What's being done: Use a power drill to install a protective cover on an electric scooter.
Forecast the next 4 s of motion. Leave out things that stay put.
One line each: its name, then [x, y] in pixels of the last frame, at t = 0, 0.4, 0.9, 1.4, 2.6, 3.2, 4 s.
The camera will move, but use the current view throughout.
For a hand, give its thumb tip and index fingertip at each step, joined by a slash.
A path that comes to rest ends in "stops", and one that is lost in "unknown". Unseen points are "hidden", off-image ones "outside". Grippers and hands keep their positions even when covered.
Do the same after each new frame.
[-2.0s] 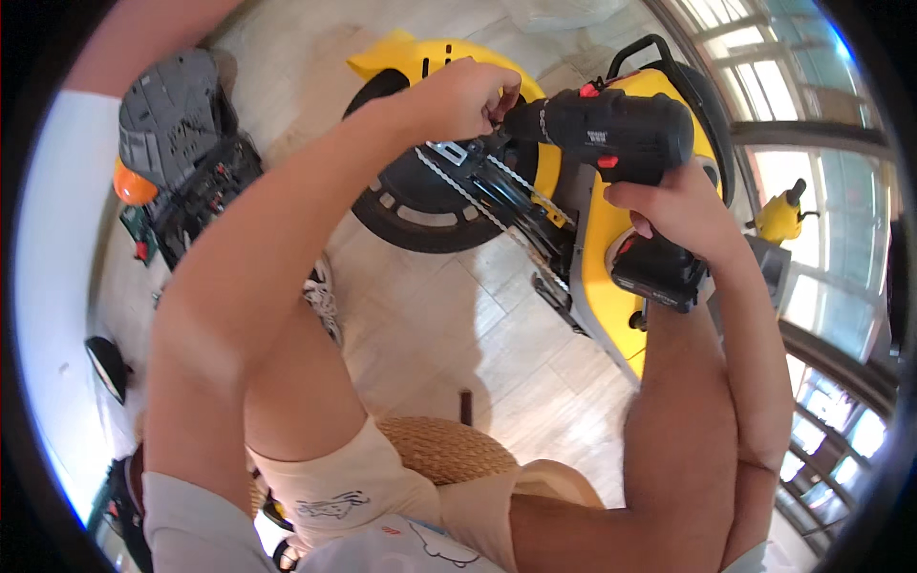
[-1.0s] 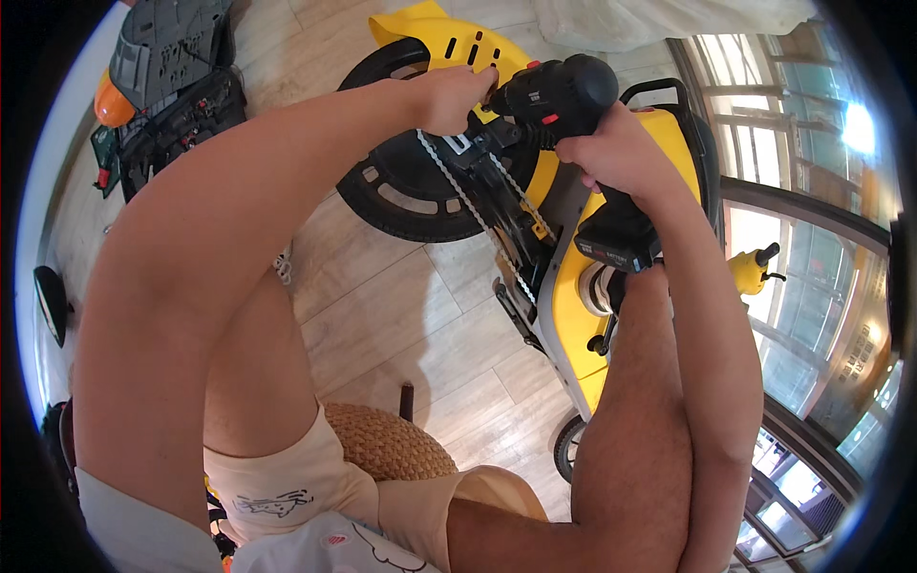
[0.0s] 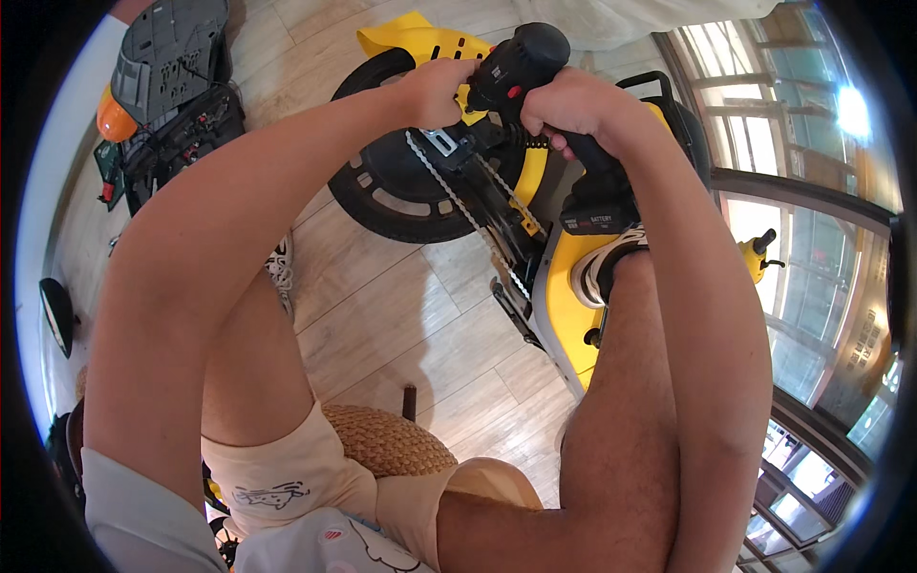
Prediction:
black cordless power drill: [547, 100] [544, 103] [537, 97] [562, 110] [548, 109] [593, 111] [614, 108]
left hand: [446, 103]/[482, 79] [441, 103]/[477, 81] [439, 101]/[469, 78] [440, 100]/[463, 78] [440, 105]/[456, 87] [438, 104]/[455, 86] [462, 71]/[463, 59]
right hand: [533, 126]/[544, 132] [531, 129]/[539, 134] [532, 127]/[538, 130] [552, 139]/[555, 139] [547, 136]/[549, 142] [575, 145]/[567, 138] [593, 139]/[571, 125]

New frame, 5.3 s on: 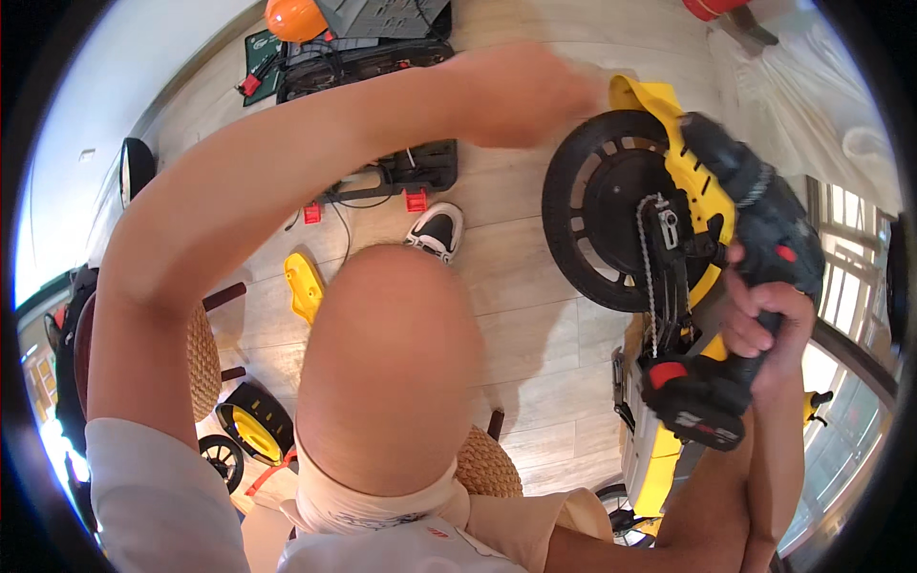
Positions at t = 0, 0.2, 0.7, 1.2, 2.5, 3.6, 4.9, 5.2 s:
black cordless power drill: [767, 258] [825, 256] [834, 350] [825, 338] [815, 370] [798, 348] stops
small black screw: hidden hidden hidden hidden hidden [766, 195] [744, 187] [748, 189]
left hand: [549, 109]/[547, 97] [394, 112]/[394, 111] [407, 172]/[406, 170] [406, 169]/[407, 168] [601, 2]/[610, 19] [768, 181]/[767, 189] [744, 175]/[744, 180] [746, 176]/[750, 186]
right hand: [769, 288]/[745, 252] [816, 266]/[805, 233] [830, 348]/[826, 325] [817, 344]/[814, 320] [797, 384]/[799, 352] [778, 360]/[778, 335] [775, 351]/[772, 327] [777, 351]/[775, 325]

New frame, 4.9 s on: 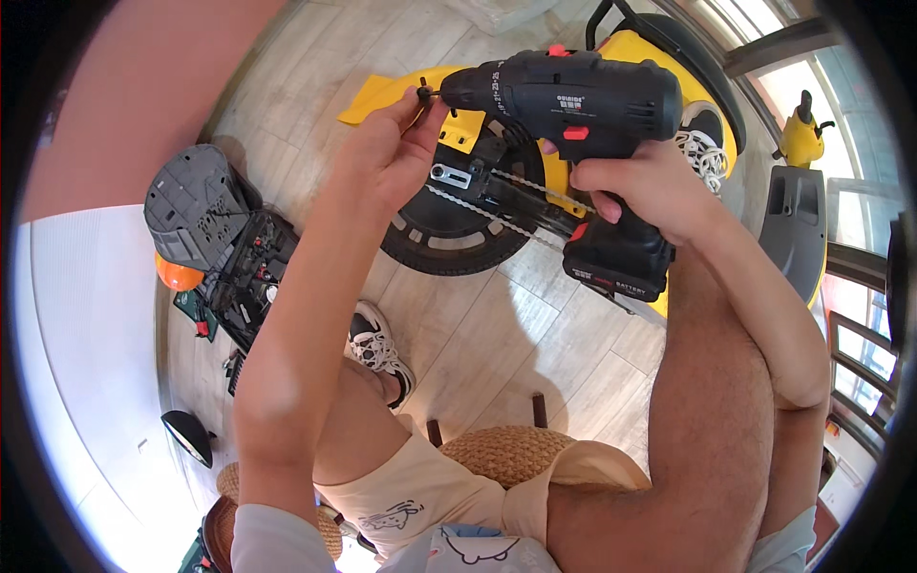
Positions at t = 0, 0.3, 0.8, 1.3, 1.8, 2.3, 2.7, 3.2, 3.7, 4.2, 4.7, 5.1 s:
black cordless power drill: [599, 138] [606, 135] [583, 148] [542, 137] [523, 125] [494, 107] [498, 112] [498, 113] [496, 117] [488, 116] [465, 134] [469, 142]
small black screw: [424, 93] [425, 91] [446, 114] hidden hidden hidden hidden hidden hidden hidden hidden hidden
left hand: [407, 90]/[419, 89] [407, 90]/[424, 87] [432, 109]/[444, 109] [462, 142]/[465, 129] [440, 162]/[447, 135] [432, 167]/[437, 133] [428, 157]/[427, 126] [439, 153]/[429, 129] [474, 165]/[448, 117] [469, 161]/[438, 116] [472, 159]/[435, 126] [468, 159]/[433, 129]
right hand: [580, 176]/[560, 157] [581, 173]/[559, 152] [568, 180]/[555, 159] [536, 160]/[535, 155] [524, 150]/[522, 144] [515, 127]/[529, 133] [516, 129]/[528, 136] [508, 129]/[535, 135] [525, 127]/[540, 132] [508, 122]/[524, 132] [515, 125]/[528, 136] [520, 126]/[529, 139]

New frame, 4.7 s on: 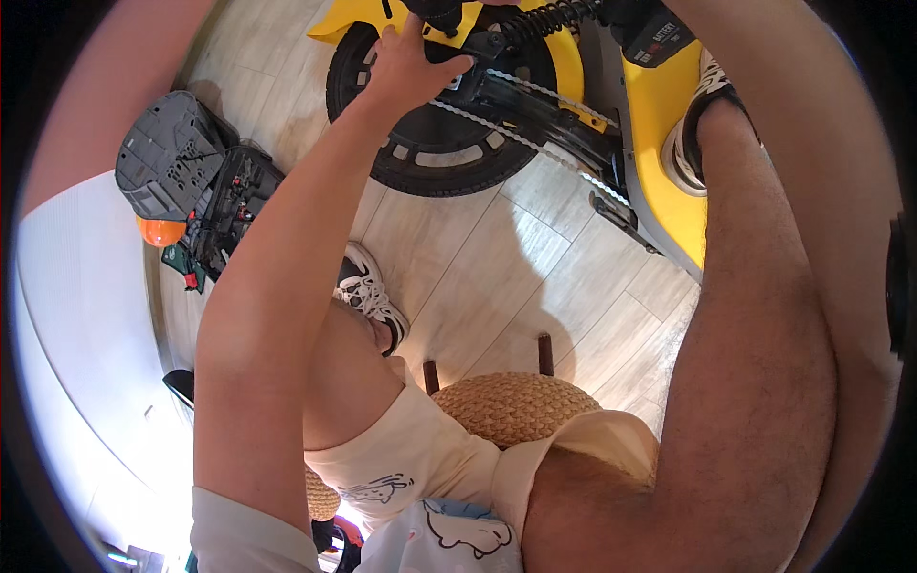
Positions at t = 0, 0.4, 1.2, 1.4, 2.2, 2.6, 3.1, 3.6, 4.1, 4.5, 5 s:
left hand: [466, 61]/[422, 27] [461, 61]/[419, 31] [465, 46]/[429, 29] [464, 45]/[429, 26] [456, 39]/[416, 30] [457, 40]/[416, 33] [478, 59]/[425, 35] [471, 51]/[419, 8] [474, 59]/[420, 13] [474, 59]/[421, 9] [474, 62]/[425, 16]
right hand: outside/[535, 10] outside/[536, 13] [528, 5]/[545, 23] [518, 8]/[530, 24] [522, 2]/[529, 14] [528, 14]/[536, 27] [522, 11]/[534, 21] stops

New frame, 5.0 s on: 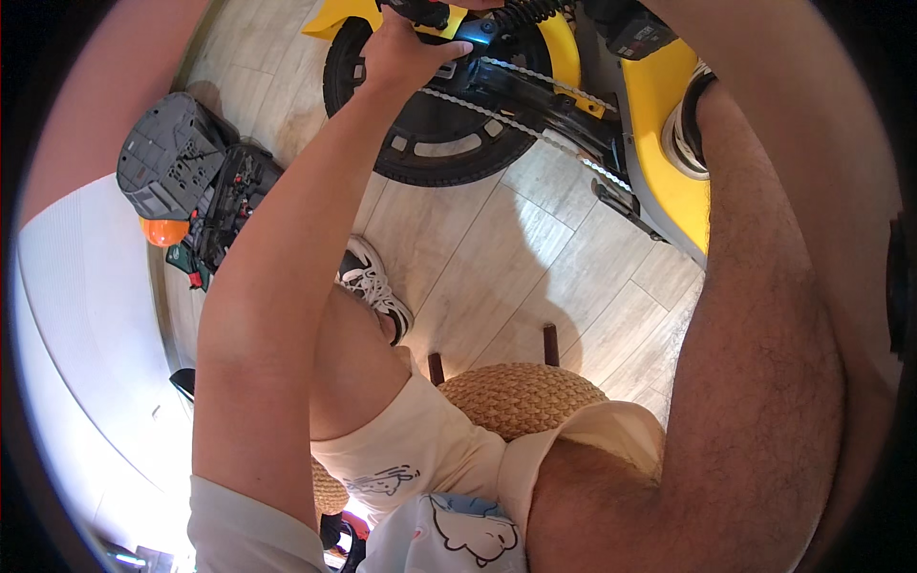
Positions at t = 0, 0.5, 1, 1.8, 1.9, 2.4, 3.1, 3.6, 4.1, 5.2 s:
black cordless power drill: [430, 10] [428, 8] outside outside outside [714, 10] [703, 23] [485, 227] hidden hidden
left hand: [469, 50]/[419, 7] [469, 47]/[418, 7] [468, 57]/[421, 13] [438, 27]/[381, 25] [441, 28]/[385, 26] [294, 47]/[300, 32] [74, 232]/[75, 206] [194, 296]/[158, 247] [378, 312]/[363, 239] [189, 309]/[176, 307]

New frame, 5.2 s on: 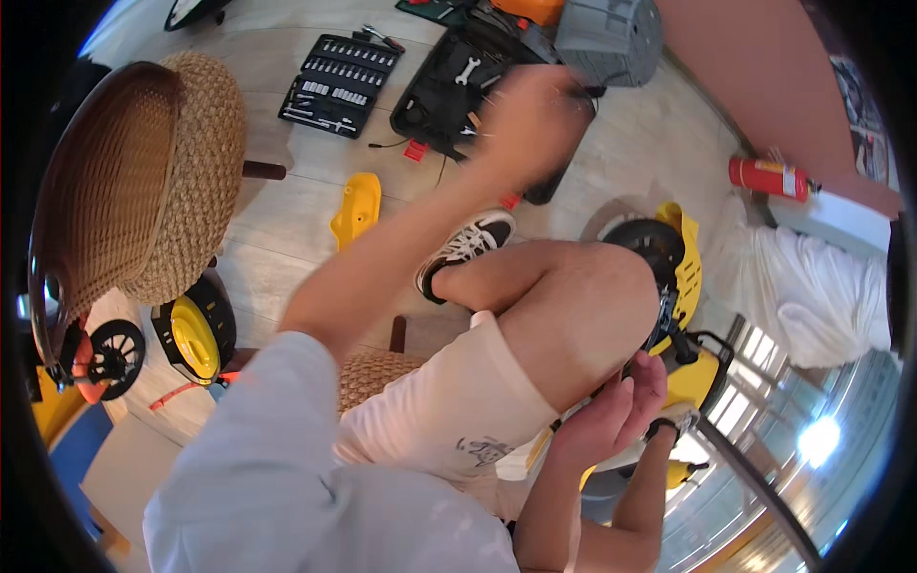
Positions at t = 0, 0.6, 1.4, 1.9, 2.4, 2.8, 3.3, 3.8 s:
long yellow plastic protective cover: [355, 218] [361, 229] [717, 561] outside outside [672, 525] [655, 398] [691, 357]
left hand: [576, 130]/[574, 101] [368, 241]/[363, 242] [561, 444]/[620, 397] [692, 507]/[743, 467] [748, 448]/[755, 430] [680, 361]/[697, 337] [578, 376]/[573, 363] [573, 402]/[578, 398]
right hand: [614, 370]/[632, 347] [552, 374]/[591, 350] [665, 496]/[717, 454] [657, 480]/[691, 501] [644, 454]/[688, 472] [588, 417]/[637, 424] [597, 370]/[633, 381] [630, 335]/[666, 337]

